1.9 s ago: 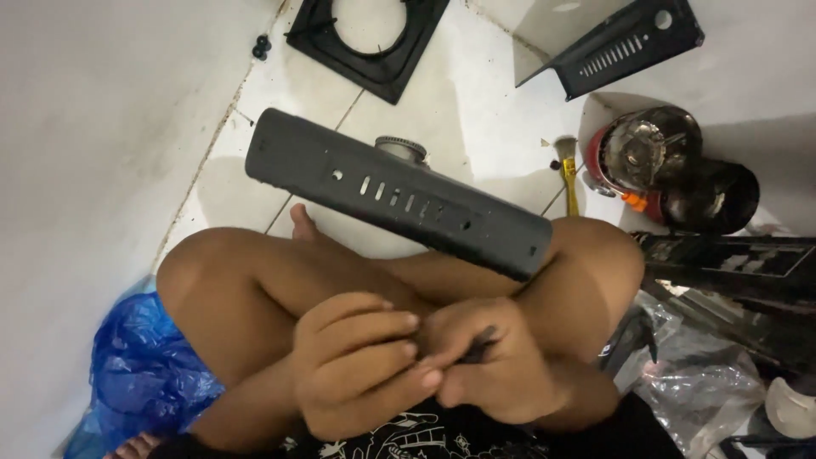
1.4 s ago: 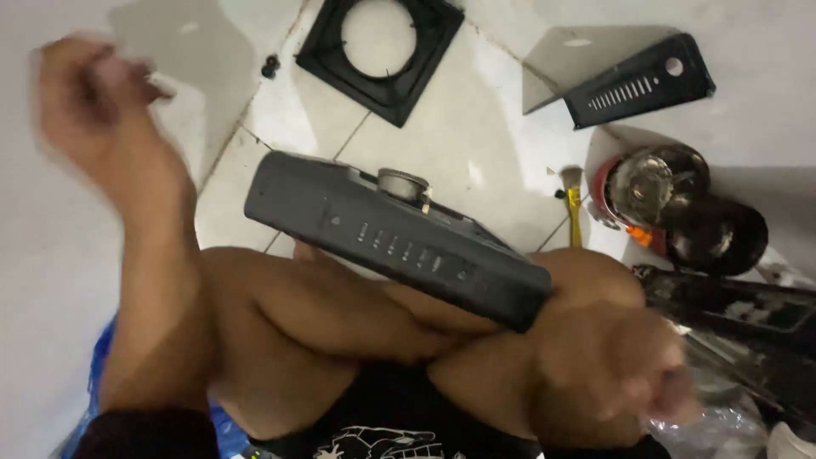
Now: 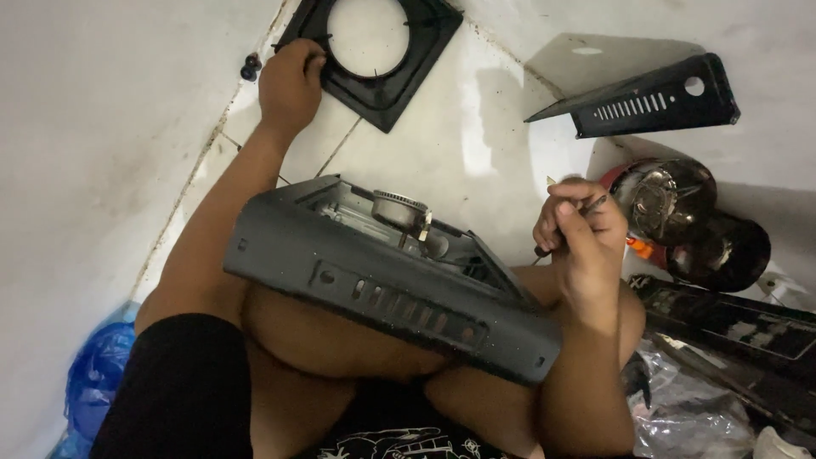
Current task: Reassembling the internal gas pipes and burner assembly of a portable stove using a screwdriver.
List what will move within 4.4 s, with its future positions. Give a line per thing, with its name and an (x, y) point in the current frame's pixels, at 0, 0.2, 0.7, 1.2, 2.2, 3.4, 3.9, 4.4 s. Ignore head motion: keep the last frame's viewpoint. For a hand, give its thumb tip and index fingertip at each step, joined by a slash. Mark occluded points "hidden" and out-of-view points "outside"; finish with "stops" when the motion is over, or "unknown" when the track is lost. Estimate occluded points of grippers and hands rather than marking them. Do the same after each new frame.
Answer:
black portable stove frame: (393, 274) (393, 274) (393, 274) (393, 274) (444, 266) (459, 170) (444, 244) (431, 295)
round metal burner with tube: (402, 214) (402, 214) (402, 214) (402, 214) (440, 262) (444, 174) (431, 206) (419, 284)
black screwdriver handle: (544, 245) (543, 247) (545, 249) (558, 250) (455, 362) hidden hidden hidden
metal screwdriver shaft: (592, 205) (592, 203) (584, 202) (619, 219) hidden (459, 217) (469, 240) (460, 253)
left hand: (318, 62)/(320, 54) (308, 53)/(311, 44) (322, 76)/(327, 64) (296, 93)/(321, 90) (431, 254)/(432, 233) (447, 155)/(438, 148) (423, 201)/(424, 192) (397, 255)/(406, 252)
right hand: (560, 208)/(556, 194) (561, 204)/(556, 191) (554, 202)/(547, 190) (591, 204)/(575, 188) (442, 354)/(431, 325) (451, 228)/(466, 206) (459, 243)/(459, 235) (447, 259)/(451, 225)

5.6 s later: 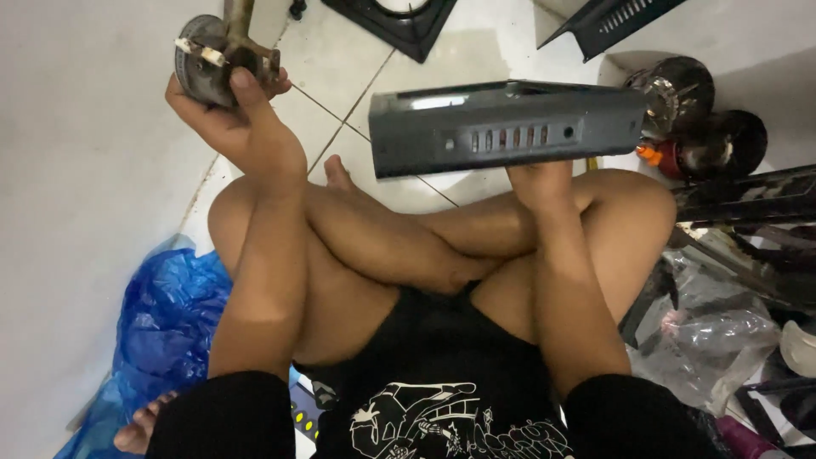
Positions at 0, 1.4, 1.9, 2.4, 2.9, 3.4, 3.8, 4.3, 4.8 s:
black portable stove frame: (507, 128) (472, 155) (465, 160) (460, 157) (446, 144) (439, 134) (415, 118) (396, 104) (406, 106)
round metal burner with tube: (223, 56) (466, 207) (483, 224) (497, 236) (502, 240) (509, 236) (492, 204) (466, 172) (423, 128)
black screwdriver handle: hidden hidden (605, 260) hidden hidden hidden hidden (512, 121) (506, 118)
metal screwdriver shaft: hidden hidden hidden (582, 156) (572, 117) (561, 99) (523, 77) (493, 68) (496, 71)
left hand: (236, 76)/(197, 58) (453, 228)/(439, 206) (468, 250)/(451, 206) (490, 253)/(466, 231) (489, 263)/(479, 226) (493, 258)/(485, 225) (483, 225)/(476, 197) (457, 194)/(447, 162) (420, 151)/(402, 125)
right hand: (498, 136)/(504, 121) (482, 182)/(502, 117) (635, 182)/(642, 131) (531, 148)/(599, 114) (534, 139)/(581, 89) (530, 122)/(566, 65) (503, 102)/(522, 54) (479, 90)/(491, 23) (483, 94)/(504, 23)

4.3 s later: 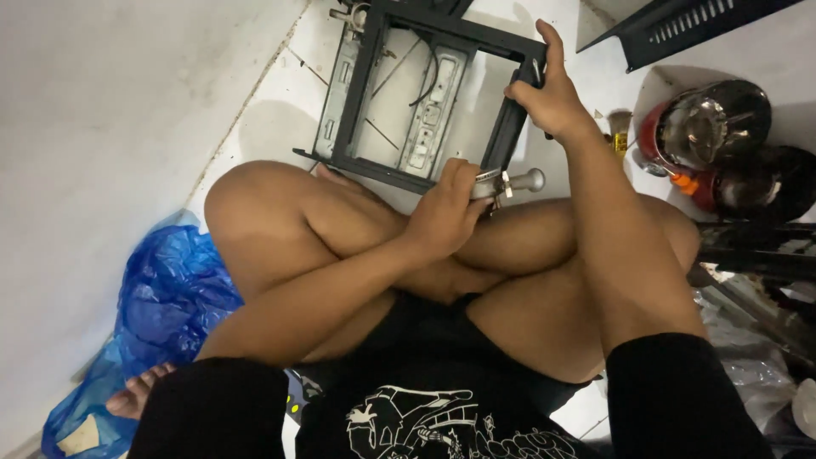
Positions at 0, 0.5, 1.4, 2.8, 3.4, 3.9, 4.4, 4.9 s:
round metal burner with tube: (497, 185) (460, 135) (441, 68) (423, 81) (442, 106) (430, 99) stops
black screwdriver handle: (548, 130) (544, 128) (532, 125) (549, 122) (504, 127) (492, 119) (524, 148) (477, 125)
metal screwdriver shaft: (535, 71) (537, 74) (561, 72) (586, 70) (544, 78) (530, 85) (585, 122) (573, 120)
left hand: (484, 204)/(478, 171) (451, 158)/(435, 129) (407, 40)/(425, 30) (442, 91)/(409, 64) (452, 124)/(432, 86) (495, 132)/(498, 117) (522, 161)/(502, 151) (485, 139)/(494, 120)
right hand: (517, 93)/(540, 22) (520, 97)/(553, 23) (552, 95)/(538, 92) (589, 74)/(567, 74) (540, 81)/(544, 74) (541, 80)/(524, 73) (622, 79)/(599, 108) (647, 91)/(678, 51)

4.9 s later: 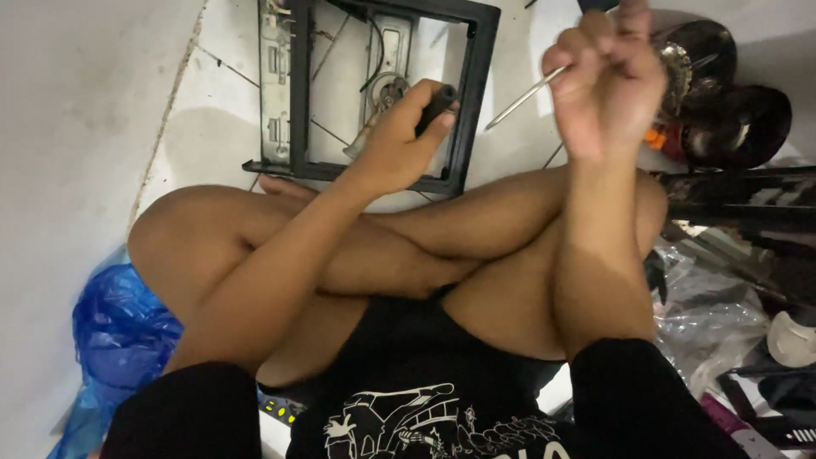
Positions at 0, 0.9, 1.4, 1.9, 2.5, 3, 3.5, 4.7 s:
round metal burner with tube: (386, 102) (386, 102) (386, 102) (386, 102) (386, 102) (386, 102) (386, 102) (417, 74)
black screwdriver handle: (435, 108) (425, 99) (432, 96) (418, 73) (437, 89) (439, 98) (444, 95) (496, 75)
metal screwdriver shaft: (535, 89) (474, 76) (494, 66) (475, 85) (484, 81) (485, 82) (486, 49) (478, 37)
left hand: (445, 122)/(451, 100) (453, 109)/(452, 83) (448, 113)/(458, 80) (434, 81)/(437, 49) (446, 105)/(452, 74) (450, 111)/(461, 82) (455, 112)/(440, 53) (441, 99)/(412, 37)
right hand: (610, 47)/(637, 0) (465, 88)/(458, 81) (508, 86)/(509, 70) (490, 95)/(488, 93) (496, 82)/(493, 73) (479, 84)/(477, 78) (465, 80)/(445, 63) (479, 78)/(487, 32)

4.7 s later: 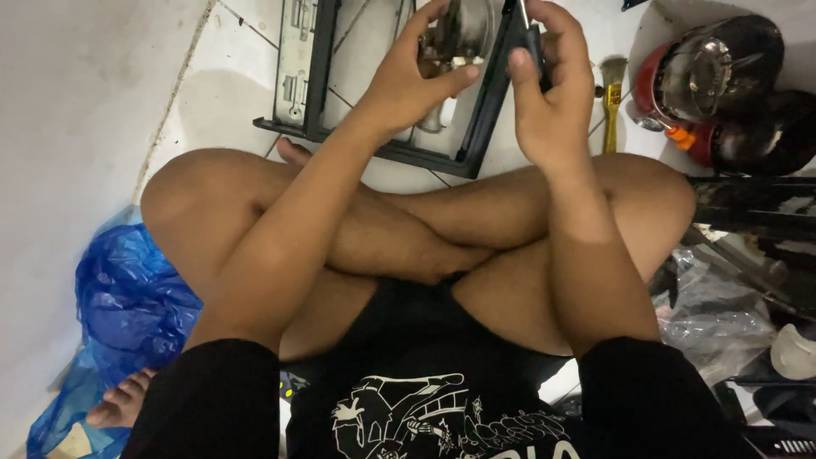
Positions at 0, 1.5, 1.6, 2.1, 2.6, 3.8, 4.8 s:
round metal burner with tube: (453, 48) (427, 15) (428, 16) (430, 13) (419, 9) (413, 37) (429, 58)
black screwdriver handle: (537, 57) (514, 88) (511, 89) (496, 92) (489, 86) (510, 98) (534, 114)
metal screwdriver shaft: (523, 11) (478, 34) (478, 31) (473, 32) (470, 27) (481, 60) (483, 82)
left hand: (469, 78)/(445, 5) (453, 40)/outside (457, 46)/outside (452, 37)/outside (451, 28)/outside (406, 12)/(435, 16) (437, 40)/(464, 24)
right hand: (517, 59)/(535, 7) (501, 79)/(498, 40) (500, 78)/(498, 40) (488, 79)/(491, 40) (484, 75)/(488, 37) (510, 90)/(497, 69) (501, 113)/(493, 79)

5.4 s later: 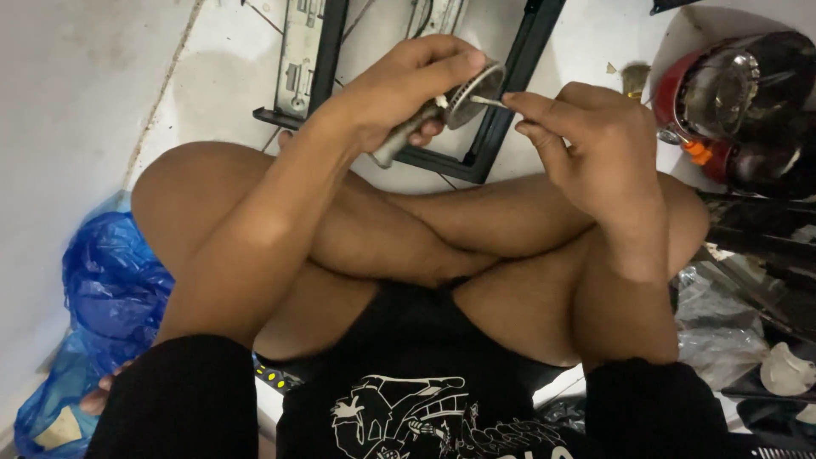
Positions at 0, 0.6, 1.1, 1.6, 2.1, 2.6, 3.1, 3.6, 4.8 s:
round metal burner with tube: (463, 98) (462, 79) (474, 71) (473, 71) (477, 69) (467, 62) (463, 66) (468, 74) (473, 63)
black screwdriver handle: (558, 134) (550, 140) (542, 145) (541, 145) (535, 146) (513, 138) (523, 129) (532, 128) (516, 122)
metal screwdriver shaft: (493, 102) (485, 94) (500, 84) (497, 85) (496, 83) (486, 83) (485, 89) (492, 100) (492, 87)
left hand: (475, 61)/(482, 75) (471, 44)/(478, 55) (463, 26)/(482, 52) (462, 23)/(479, 56) (469, 34)/(489, 37) (467, 47)/(473, 18) (463, 52)/(468, 29) (473, 68)/(474, 35) (452, 20)/(478, 43)
right hand: (525, 128)/(511, 102) (513, 128)/(506, 90) (517, 125)/(525, 92) (518, 123)/(524, 96) (514, 124)/(518, 93) (504, 117)/(504, 91) (499, 122)/(499, 95) (505, 122)/(497, 105) (524, 108)/(498, 114)

